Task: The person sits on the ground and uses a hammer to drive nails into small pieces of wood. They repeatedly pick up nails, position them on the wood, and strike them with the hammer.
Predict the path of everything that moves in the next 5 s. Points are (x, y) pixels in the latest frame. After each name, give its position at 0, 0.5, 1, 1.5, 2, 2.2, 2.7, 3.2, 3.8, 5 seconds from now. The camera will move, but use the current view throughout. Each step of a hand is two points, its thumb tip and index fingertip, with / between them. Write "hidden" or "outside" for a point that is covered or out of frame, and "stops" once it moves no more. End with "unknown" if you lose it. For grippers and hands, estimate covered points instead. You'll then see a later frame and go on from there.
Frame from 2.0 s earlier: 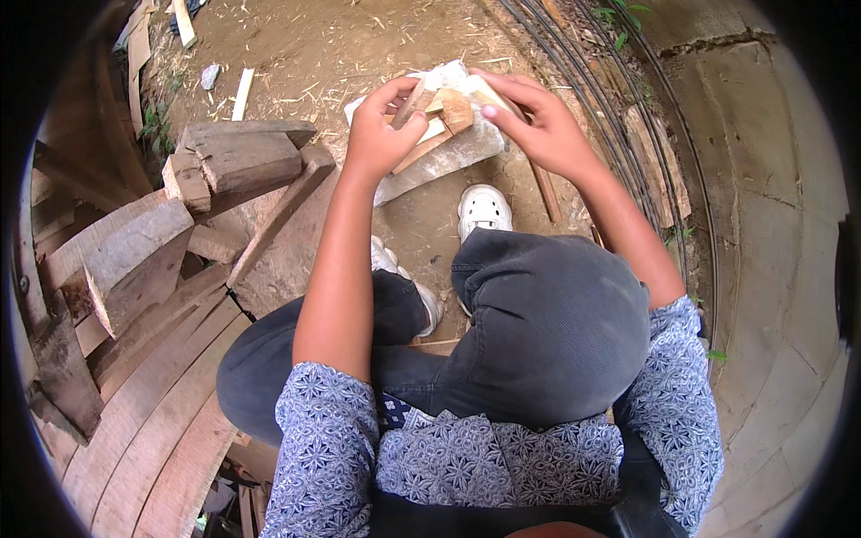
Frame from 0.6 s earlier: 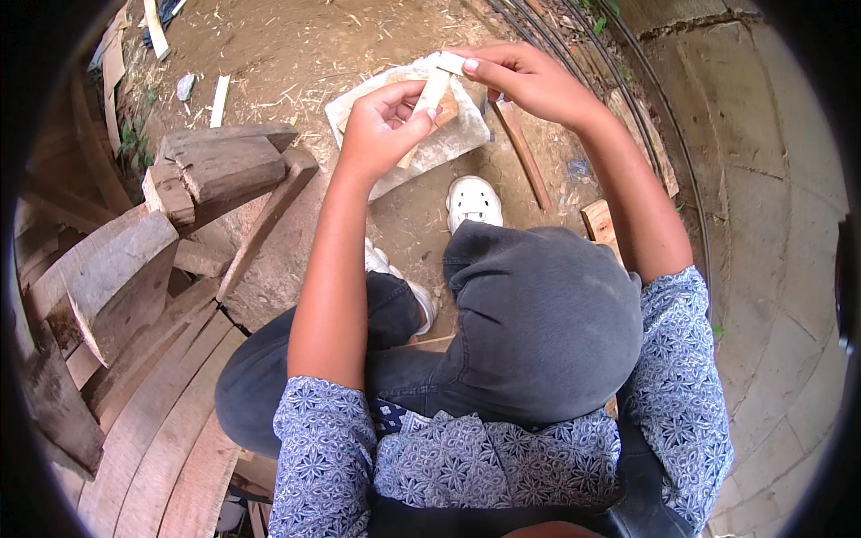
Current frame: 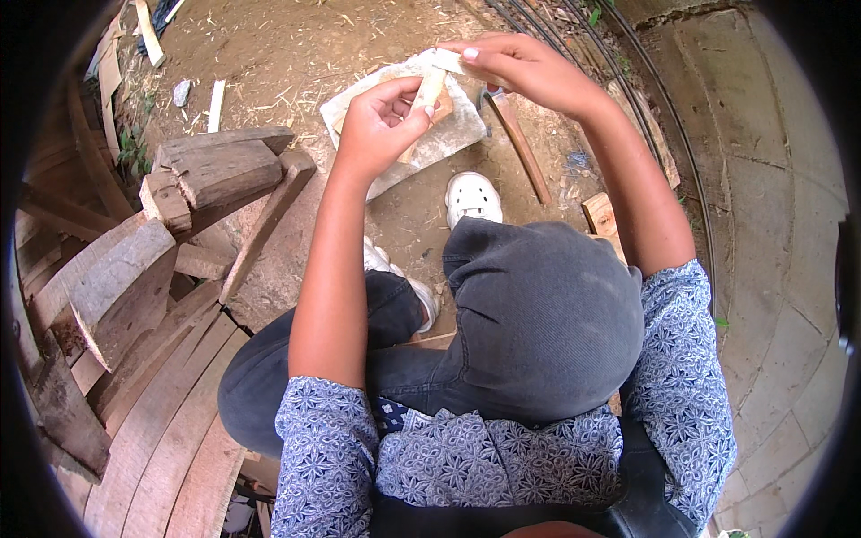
pale wooden stick (crosspiece): (426, 98) (428, 123) (425, 90) (408, 90) (378, 117) (380, 121) (310, 208) (366, 106) (373, 102) (360, 89)
pale square wooden stick (leg): (457, 63) (493, 86) (475, 67) (465, 66) (436, 83) (444, 86) (394, 100) (398, 112) (396, 111) (383, 103)
short tan wooden stick: (405, 141) (405, 141) (405, 141) (405, 141) (405, 141) (400, 143) (322, 220) (326, 230) stops
short light wooden stick: (405, 125) (405, 125) (405, 125) (405, 125) (405, 125) (395, 122) (318, 204) hidden hidden (325, 210)
left hand: (424, 109)/(427, 84) (433, 121)/(436, 99) (423, 105)/(424, 72) (412, 87)/(414, 51) (385, 137)/(366, 101) (375, 143)/(358, 110) (331, 218)/(304, 188) (373, 118)/(367, 86) (380, 111)/(372, 88) (375, 99)/(362, 73)
right hand: (461, 53)/(440, 49) (479, 26)/(461, 67) (486, 77)/(461, 45) (474, 79)/(450, 46) (440, 90)/(433, 67) (446, 95)/(440, 72) (403, 106)/(392, 83) (397, 107)/(383, 85) stops

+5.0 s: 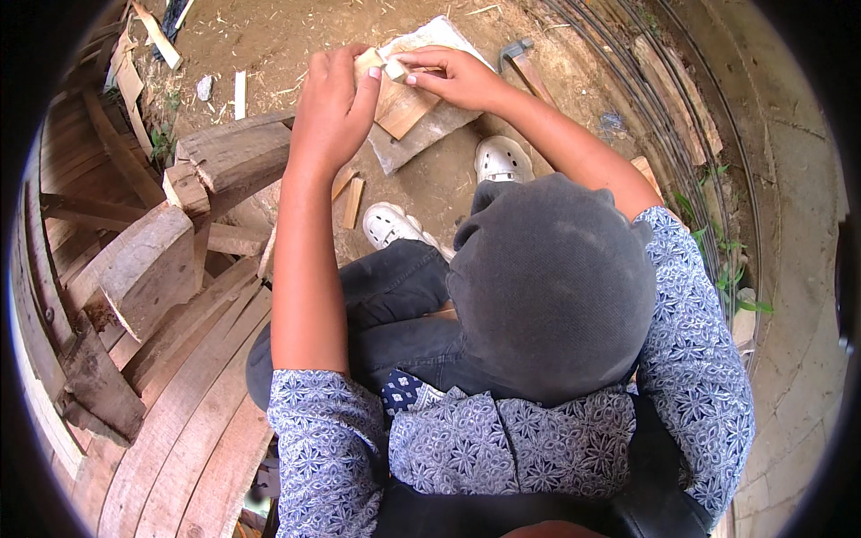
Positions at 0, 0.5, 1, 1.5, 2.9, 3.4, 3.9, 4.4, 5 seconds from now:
pale wooden stick (crosspiece): (363, 65) (378, 72) (378, 75) (380, 75) (366, 77) (365, 84) (385, 68) (384, 70) (376, 62)
small steel nail: hidden hidden hidden hidden hidden (584, 68) (405, 41) (397, 51) (393, 50)
left hand: (378, 72)/(364, 49) (392, 79)/(378, 59) (392, 78)/(380, 60) (395, 82)/(383, 65) (380, 80)/(372, 59) (380, 84)/(372, 64) (400, 73)/(387, 54) (400, 73)/(385, 55) (394, 60)/(382, 48)
right hand: (407, 82)/(393, 60) (407, 80)/(391, 59) (408, 80)/(390, 58) (410, 80)/(394, 59) (602, 110)/(606, 108) (599, 69)/(575, 46) (415, 41)/(407, 39) (404, 49)/(397, 47) (405, 53)/(394, 49)

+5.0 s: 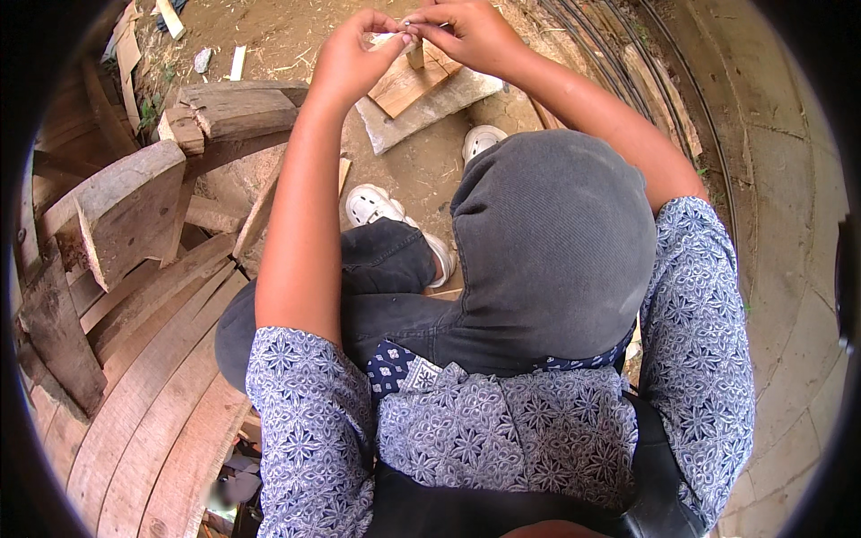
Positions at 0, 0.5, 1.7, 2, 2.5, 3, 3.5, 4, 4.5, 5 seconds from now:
pale wooden stick (crosspiece): (386, 40) (386, 40) (409, 37) (395, 41) (404, 45) (397, 51) (393, 50) (398, 48) (400, 46) (392, 40)
wooden-handled claw hammer: (541, 113) (541, 113) (542, 72) (580, 38) (449, 3) outside (332, 3) (317, 19) (316, 22) (314, 13)
small steel nail: (405, 30) (400, 29) (428, 28) (413, 25) (424, 31) hidden hidden hidden hidden hidden
left hand: (403, 39)/(393, 28) (403, 35)/(397, 28) (423, 33)/(415, 27) (414, 32)/(406, 27) (417, 37)/(414, 30) (412, 50)/(410, 34) (407, 57)/(407, 27) (400, 58)/(406, 35) (406, 53)/(408, 32) (397, 40)/(386, 30)
right hand: (417, 32)/(407, 28) (415, 33)/(405, 26) (551, 106)/(563, 109) (581, 84)/(574, 79) (426, 23)/(442, 13) (424, 30)/(432, 18) (417, 32)/(423, 20) (414, 31)/(416, 16) (417, 31)/(416, 15) (405, 29)/(407, 14)

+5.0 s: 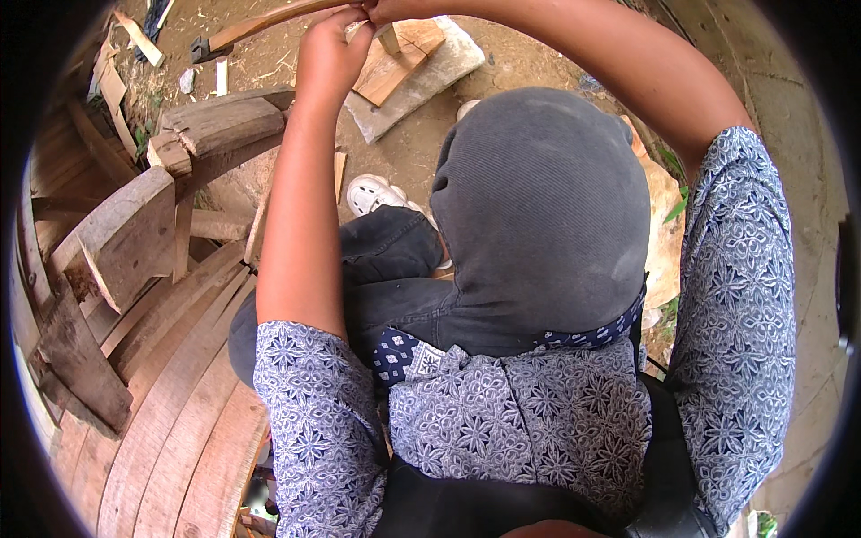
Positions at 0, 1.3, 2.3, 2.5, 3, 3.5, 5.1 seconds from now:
wooden-handled claw hammer: (273, 19) outside outside outside outside hidden outside
left hand: (370, 27)/(359, 19) (377, 23)/(371, 18) (381, 35)/(372, 24) (382, 37)/(372, 21) (384, 39)/(372, 21) (355, 36)/(372, 20) (375, 25)/(368, 20)
right hand: (373, 15)/(373, 0) (541, 48)/(535, 25) (374, 20)/outside (377, 17)/outside (374, 12)/outside (376, 11)/outside (479, 3)/outside

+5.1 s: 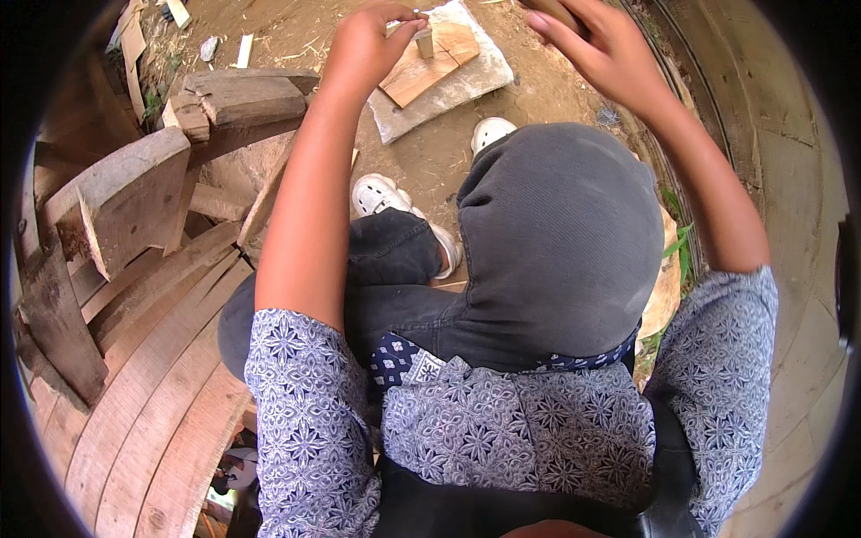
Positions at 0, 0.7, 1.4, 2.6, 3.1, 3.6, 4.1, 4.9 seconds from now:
wooden-handled claw hammer: (549, 9) (568, 18) (533, 27) (524, 18) outside (562, 0) (502, 3) (504, 21)
left hand: (416, 27)/(409, 21) (415, 27)/(406, 20) (401, 47)/(403, 26) (414, 45)/(408, 21) (414, 43)/(407, 20) (413, 45)/(404, 21) (417, 47)/(409, 21) (408, 46)/(397, 20)
right hand: (529, 28)/(529, 9) (589, 67)/(580, 35) (584, 88)/(577, 55) (580, 85)/(575, 52) (600, 49)/(583, 1) (605, 74)/(589, 23) (583, 71)/(563, 28) (539, 66)/(534, 42)

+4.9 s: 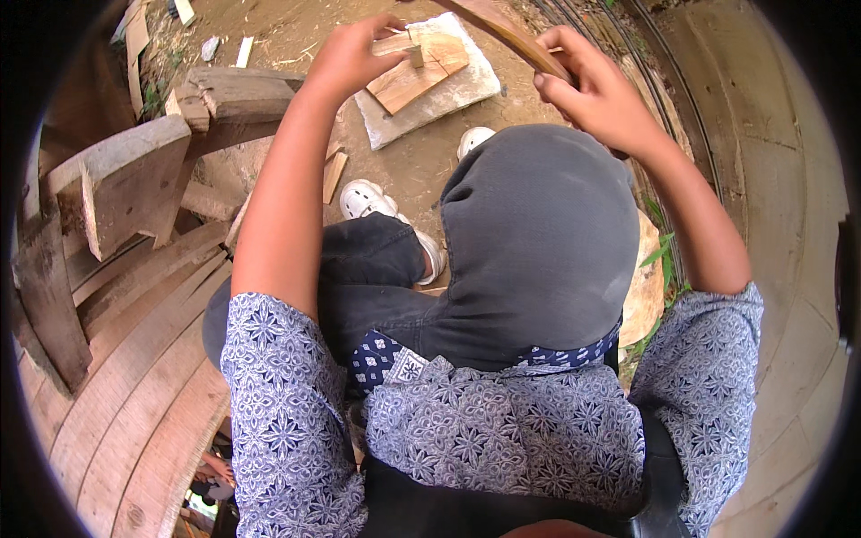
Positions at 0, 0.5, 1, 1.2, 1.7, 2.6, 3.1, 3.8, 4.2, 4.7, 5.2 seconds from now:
pale wooden stick (crosspiece): (393, 44) (401, 43) (407, 43) (405, 41) (408, 43) (407, 42) (406, 42) (411, 44) (422, 40) (417, 42) (415, 41)
pale square wooden stick (leg): (416, 56) (422, 55) (424, 54) (423, 56) (425, 55) (424, 56) (422, 56) (426, 57) (434, 53) (428, 56) (427, 55)
wooden-handled claw hammer: (500, 31) (482, 24) (497, 36) (527, 25) (494, 26) (505, 23) (563, 3) (500, 4) outside outside (507, 16)
left hand: (407, 53)/(398, 26) (413, 54)/(402, 28) (417, 50)/(408, 27) (417, 50)/(407, 25) (418, 52)/(410, 28) (420, 54)/(408, 27) (416, 54)/(407, 30) (418, 49)/(409, 28) (431, 53)/(424, 33) (424, 52)/(417, 30) (425, 50)/(416, 29)
right hand: (532, 76)/(528, 53) (474, 56)/(480, 44) (530, 78)/(524, 46) (545, 71)/(539, 32) (524, 70)/(520, 40) (531, 67)/(522, 33) (556, 36)/(546, 5) (537, 41)/(531, 13) outside outside (539, 59)/(527, 34)

